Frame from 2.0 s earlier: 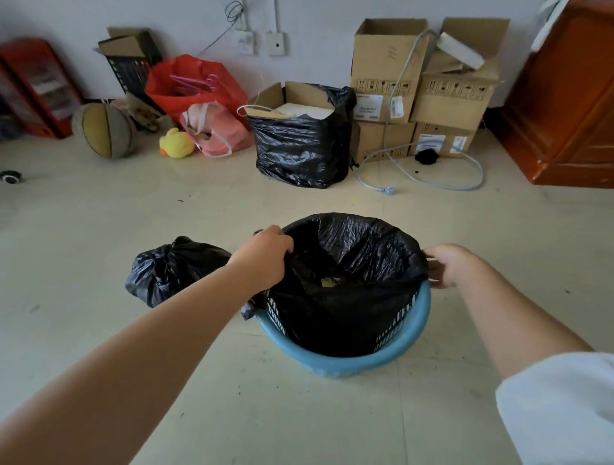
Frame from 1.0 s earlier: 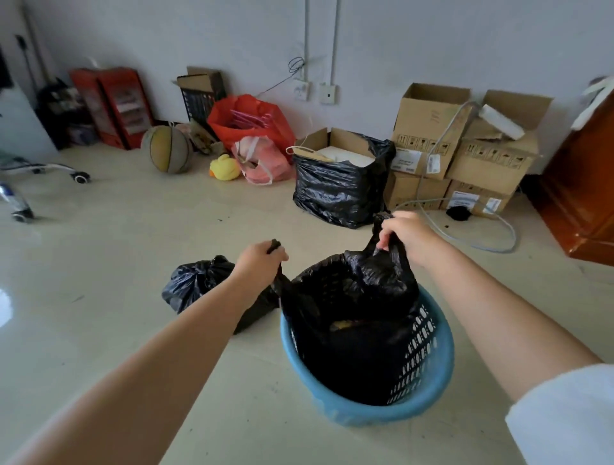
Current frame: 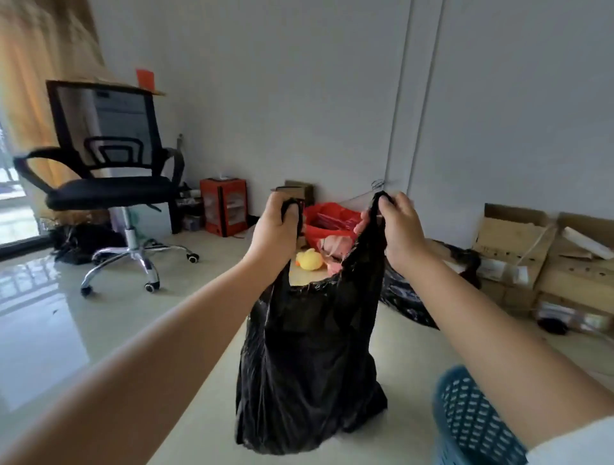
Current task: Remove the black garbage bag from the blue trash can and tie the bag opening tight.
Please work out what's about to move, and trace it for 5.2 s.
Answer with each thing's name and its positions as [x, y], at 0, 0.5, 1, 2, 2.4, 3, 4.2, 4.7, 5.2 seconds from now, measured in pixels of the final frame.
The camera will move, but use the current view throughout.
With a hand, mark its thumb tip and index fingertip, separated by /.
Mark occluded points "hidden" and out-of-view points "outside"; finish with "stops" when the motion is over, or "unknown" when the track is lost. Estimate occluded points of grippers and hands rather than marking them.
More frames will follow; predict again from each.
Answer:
black garbage bag: [309, 360] outside outside outside outside outside outside outside outside
left hand: [289, 201]/[295, 203] [201, 365]/[196, 360] [212, 422]/[219, 424] [176, 419]/[184, 412] [220, 449]/[217, 436] [220, 447]/[218, 454] [248, 454]/[247, 464] [245, 463]/[252, 455] [240, 454]/[251, 443]
right hand: [379, 200]/[378, 210] [285, 358]/[288, 347] [259, 404]/[260, 384] [276, 388]/[270, 392] [285, 420]/[279, 421] [274, 402]/[265, 422] [264, 443]/[258, 437] [271, 425]/[274, 422] [265, 448]/[255, 444]

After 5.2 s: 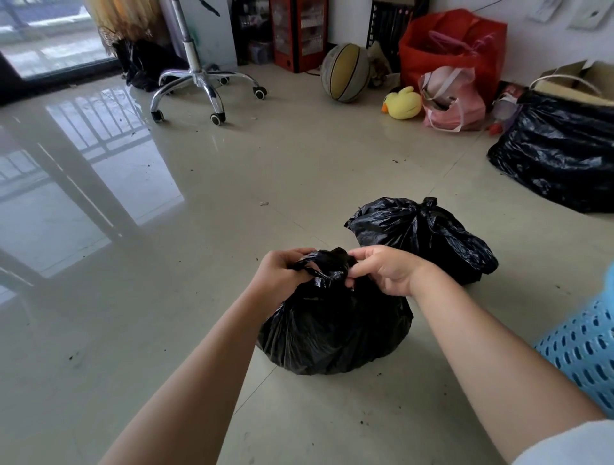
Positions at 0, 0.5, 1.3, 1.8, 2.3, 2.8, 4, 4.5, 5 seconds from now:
black garbage bag: [334, 321] [340, 318] [333, 314] [341, 334] [348, 338] [321, 343] [324, 361] [335, 358] [343, 374]
left hand: [312, 276]/[326, 267] [331, 281]/[331, 255] [232, 247]/[236, 266] [263, 289]/[256, 288] [316, 277]/[317, 277] [245, 272]/[243, 278] [316, 310]/[315, 301] [326, 280]/[344, 270] [387, 322]/[357, 319]
right hand: [343, 277]/[332, 269] [362, 221]/[358, 200] [397, 269]/[417, 292] [412, 306]/[412, 306] [380, 314]/[368, 303] [331, 309]/[338, 287] [393, 268]/[371, 263] [403, 275]/[395, 273] [409, 271]/[400, 273]

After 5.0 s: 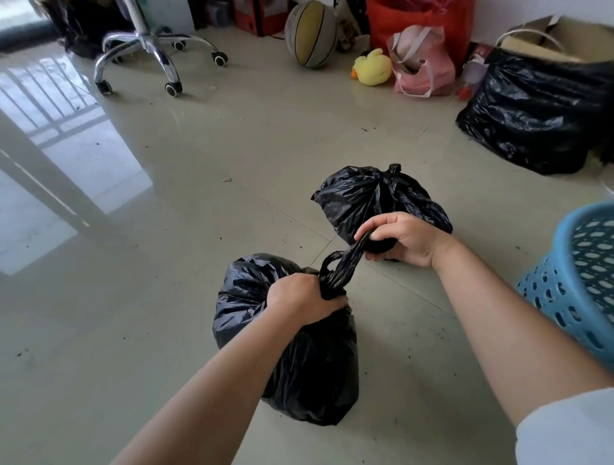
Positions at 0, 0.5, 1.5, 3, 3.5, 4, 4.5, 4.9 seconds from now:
black garbage bag: [302, 347] [314, 348] [270, 301] [310, 333] [307, 341] [306, 351] [306, 344] [299, 342]
left hand: [347, 292]/[318, 292] [311, 258]/[311, 285] [251, 249]/[251, 254] [267, 261]/[274, 256] [290, 266]/[296, 254] [296, 284]/[282, 282] [280, 232]/[289, 243] [242, 217]/[244, 262]
right hand: [366, 240]/[355, 242] [335, 271]/[321, 263] [314, 263]/[323, 277] [300, 276]/[294, 281] [304, 299]/[304, 296] [311, 286]/[299, 276] [312, 268]/[306, 271] [317, 274]/[330, 284]

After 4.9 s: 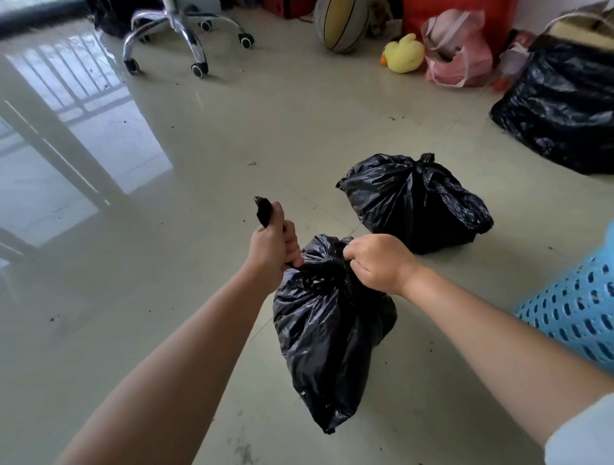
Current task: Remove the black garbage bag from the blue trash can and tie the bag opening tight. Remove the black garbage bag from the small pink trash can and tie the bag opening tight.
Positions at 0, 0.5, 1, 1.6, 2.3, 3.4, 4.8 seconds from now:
black garbage bag: [331, 326] [323, 331] [326, 330] [333, 319] [379, 4] hidden hidden
black garbage bag: [415, 203] [415, 203] [415, 203] [456, 164] hidden hidden hidden
left hand: [277, 198]/[280, 242] [266, 232]/[265, 266] [310, 205]/[303, 217] [377, 135]/[364, 142] unknown
right hand: [352, 259]/[364, 270] [349, 282]/[364, 293] [414, 216]/[398, 190] [461, 124]/[450, 133] unknown

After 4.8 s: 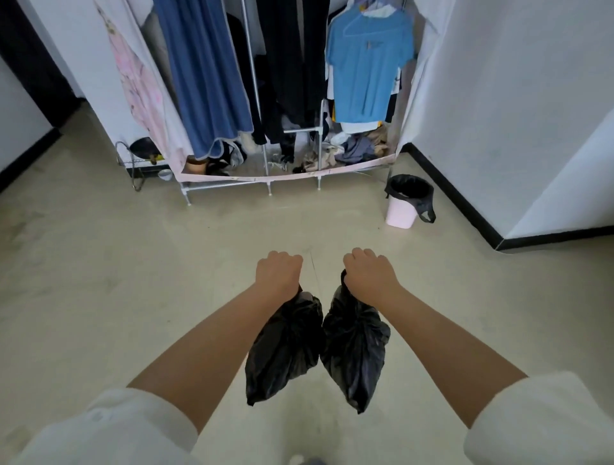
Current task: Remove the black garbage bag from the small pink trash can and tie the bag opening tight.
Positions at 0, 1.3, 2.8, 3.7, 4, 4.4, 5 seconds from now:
black garbage bag: [284, 345] [346, 184] [341, 208] stops
black garbage bag: [355, 347] [367, 169] [364, 197] stops
left hand: [285, 268]/[290, 267] [350, 134]/[350, 136] [407, 177]/[404, 180] [417, 200]/[413, 201] [407, 190]/[404, 191] [410, 194]/[407, 191] [416, 188]/[415, 191]
right hand: [357, 287]/[359, 278] [375, 134]/[373, 137] [429, 173]/[428, 176] [420, 198]/[419, 199] [414, 189]/[413, 190] [422, 202]/[419, 201] [425, 174]/[421, 176]

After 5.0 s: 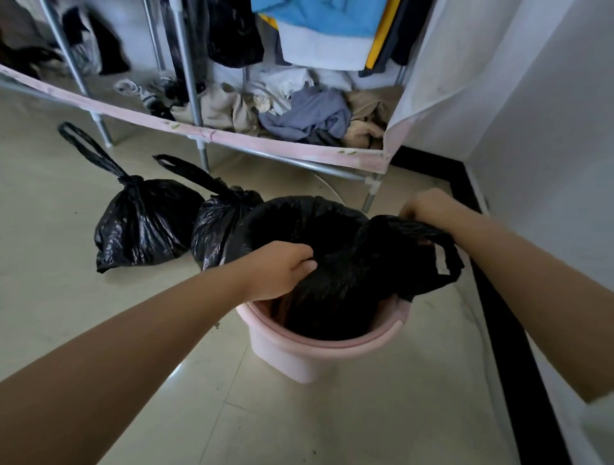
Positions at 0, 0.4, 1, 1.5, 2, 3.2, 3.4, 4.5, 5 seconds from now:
black garbage bag: [331, 264] [318, 269] [322, 263] [356, 283] [321, 259] outside outside outside outside
left hand: [316, 266]/[302, 276] [242, 274]/[242, 276] [211, 226]/[224, 220] [322, 185]/[328, 178] [192, 136]/[198, 133] outside outside outside outside
right hand: [402, 222]/[391, 224] [386, 270]/[372, 260] [461, 205]/[451, 215] [506, 253]/[513, 249] [443, 130]/[458, 127] outside outside outside outside

